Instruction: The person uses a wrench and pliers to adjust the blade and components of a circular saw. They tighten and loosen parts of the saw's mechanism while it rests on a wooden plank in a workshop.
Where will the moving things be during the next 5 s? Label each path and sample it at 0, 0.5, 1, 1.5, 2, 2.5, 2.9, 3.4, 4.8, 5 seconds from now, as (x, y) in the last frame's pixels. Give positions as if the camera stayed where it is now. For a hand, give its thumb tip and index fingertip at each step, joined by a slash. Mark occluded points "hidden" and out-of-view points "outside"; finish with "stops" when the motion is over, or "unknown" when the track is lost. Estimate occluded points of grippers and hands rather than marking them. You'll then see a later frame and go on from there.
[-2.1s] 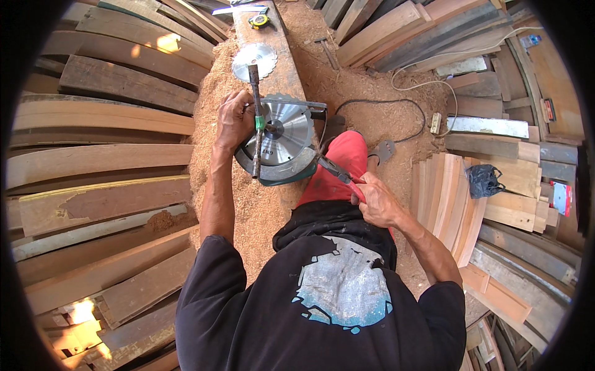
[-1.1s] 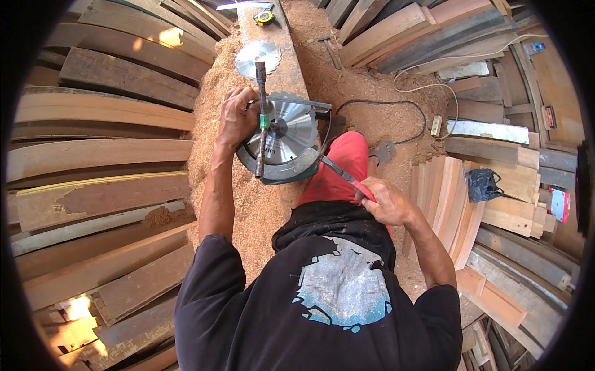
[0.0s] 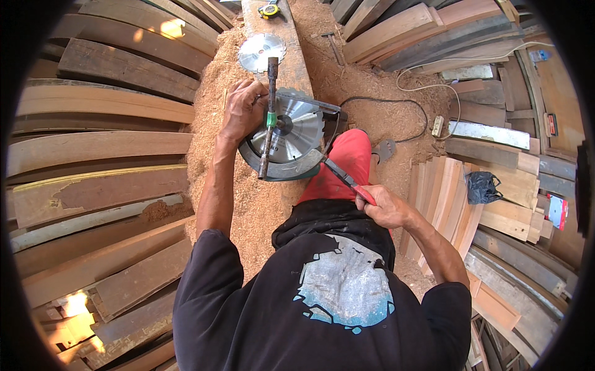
T-shaped socket wrench with green band: (271, 120) (271, 120) (271, 120) (271, 120) (265, 115) (282, 108) (250, 131) (273, 118) (289, 122) (286, 122)
red-handled pliers: (350, 181) (356, 182) (332, 74) (288, 89) (280, 83) stops
left hand: (268, 97)/(263, 96) (268, 98)/(264, 95) (270, 101)/(267, 99) (270, 107)/(269, 100) (259, 114)/(255, 114) (262, 109)/(256, 110) (260, 109)/(259, 107) (266, 108)/(258, 108) (266, 111)/(259, 115) (266, 111)/(260, 114)
right hand: (371, 210)/(363, 207) (376, 207)/(371, 204) (344, 95)/(349, 91) (308, 100)/(304, 92) (270, 109)/(283, 87) (271, 90)/(297, 91) (286, 109)/(247, 101) (278, 121)/(282, 114) (305, 119)/(298, 114) (302, 119)/(295, 118)

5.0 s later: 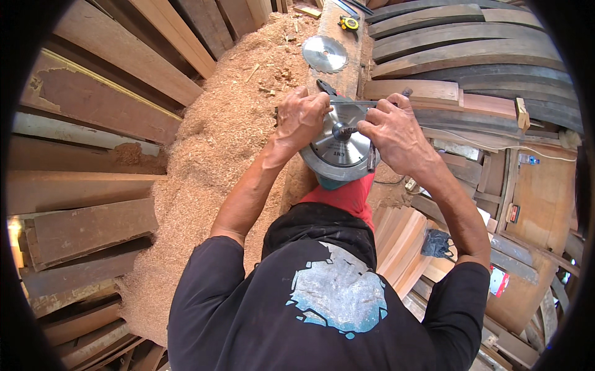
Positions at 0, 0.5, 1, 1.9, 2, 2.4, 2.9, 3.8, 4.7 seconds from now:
circular saw: (339, 142) (339, 141) (340, 141) (340, 143) (341, 142) (339, 144) (336, 141) (320, 142) (331, 140)
T-shaped socket wrench with green band: (376, 134) (375, 129) (371, 125) (355, 125) (356, 122) (350, 123) (389, 101) (418, 174) (400, 116)
left hand: (328, 109)/(323, 109) (328, 109)/(323, 110) (330, 109)/(324, 110) (332, 113)/(326, 108) (333, 112)/(326, 109) (329, 111)/(323, 109) (323, 108)/(317, 107) (299, 107)/(297, 106) (298, 129)/(295, 129)
right hand: (373, 135)/(366, 131) (369, 134)/(366, 133) (371, 131)/(366, 129) (359, 131)/(360, 122) (359, 129)/(361, 122) (360, 131)/(360, 124) (387, 107)/(381, 100) (414, 176)/(409, 170) (392, 120)/(384, 114)

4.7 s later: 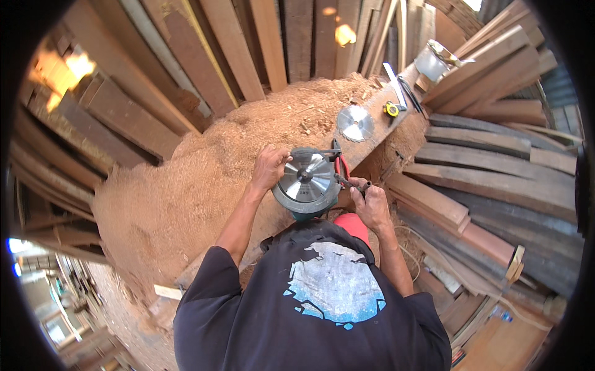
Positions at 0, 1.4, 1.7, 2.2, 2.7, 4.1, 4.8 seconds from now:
T-shaped socket wrench with green band: (356, 186) (324, 162) (325, 159) (321, 162) (322, 166) (323, 162) (323, 161)
left hand: (290, 159)/(288, 157) (300, 156)/(298, 154) (299, 156)/(298, 154) (301, 157)/(298, 155) (300, 155)/(301, 156) (299, 156)/(300, 155) (297, 158)/(296, 156)
right hand: (354, 190)/(352, 182) (331, 170)/(326, 169) (332, 166)/(325, 166) (327, 173)/(321, 168) (326, 173)/(320, 163) (322, 159)/(333, 170) (316, 169)/(321, 173)

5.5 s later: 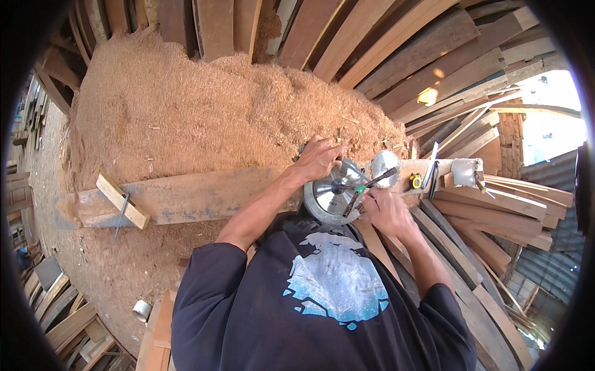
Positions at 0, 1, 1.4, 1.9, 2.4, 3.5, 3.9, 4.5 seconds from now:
T-shaped socket wrench with green band: (361, 188) (359, 185) (360, 190) (358, 189) (360, 191) (361, 189) (365, 187) (390, 190)
left hand: (339, 162)/(336, 158) (346, 164)/(345, 163) (347, 162)/(351, 163) (344, 162)/(342, 160) (343, 162)/(341, 160) (348, 163)/(348, 155) (341, 163)/(339, 160) (338, 159)/(341, 155)
right hand: (361, 201)/(366, 198) (350, 185)/(360, 190) (356, 185)/(364, 192) (359, 193)/(357, 187) (364, 193)/(357, 189) (358, 185)/(356, 183) (355, 189)/(353, 184) (378, 192)/(379, 195)

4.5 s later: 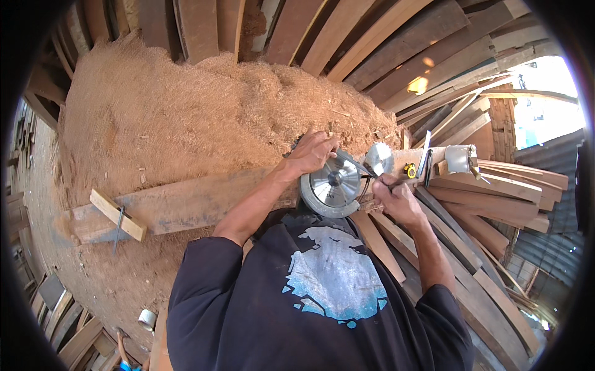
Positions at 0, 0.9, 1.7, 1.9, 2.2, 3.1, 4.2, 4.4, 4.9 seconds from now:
circular saw: (331, 183) (329, 187) (329, 187) (328, 188) (330, 189) (331, 189) (336, 194) stops
T-shaped socket wrench with green band: (386, 183) (362, 180) (358, 182) (356, 184) (355, 186) (355, 185) (363, 190) (363, 191) (361, 186)
left hand: (330, 155)/(333, 150) (333, 159)/(332, 154) (335, 158)/(332, 154) (337, 158)/(334, 156) (336, 159)/(335, 156) (340, 158)/(339, 157) (349, 161)/(347, 162) (350, 161)/(348, 164) (340, 162)/(342, 159)
right hand: (374, 185)/(374, 188) (365, 190)/(354, 180) (360, 192)/(352, 185) (356, 192)/(350, 185) (353, 189)/(354, 183) (348, 190)/(355, 184) (358, 190)/(365, 193) (358, 193)/(365, 194) (369, 180)/(370, 161)

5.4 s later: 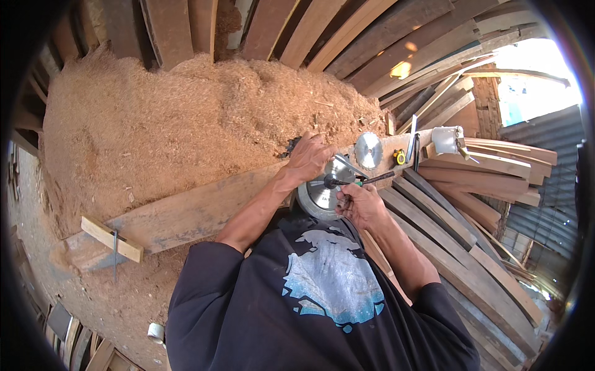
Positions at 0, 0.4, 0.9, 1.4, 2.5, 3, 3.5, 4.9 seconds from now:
circular saw: (324, 188) (325, 188) (327, 184) (320, 188) (320, 183) (317, 181) (315, 183) (310, 180)
T-shaped socket wrench with green band: (359, 184) (352, 183) (382, 187) (351, 182) (356, 207) (347, 149) (349, 163) (362, 156)
left hand: (331, 158)/(327, 157) (331, 158)/(328, 156) (329, 154)/(328, 150) (321, 161)/(323, 156) (298, 177)/(270, 147) (289, 176)/(261, 154) (281, 176)/(257, 168) (269, 159)/(268, 156)
right hand: (342, 185)/(340, 190) (344, 193)/(339, 189) (378, 194)/(375, 180) (348, 184)/(349, 168) (353, 203)/(355, 190) (338, 153)/(336, 155) (332, 167)/(333, 171) (358, 158)/(353, 155)

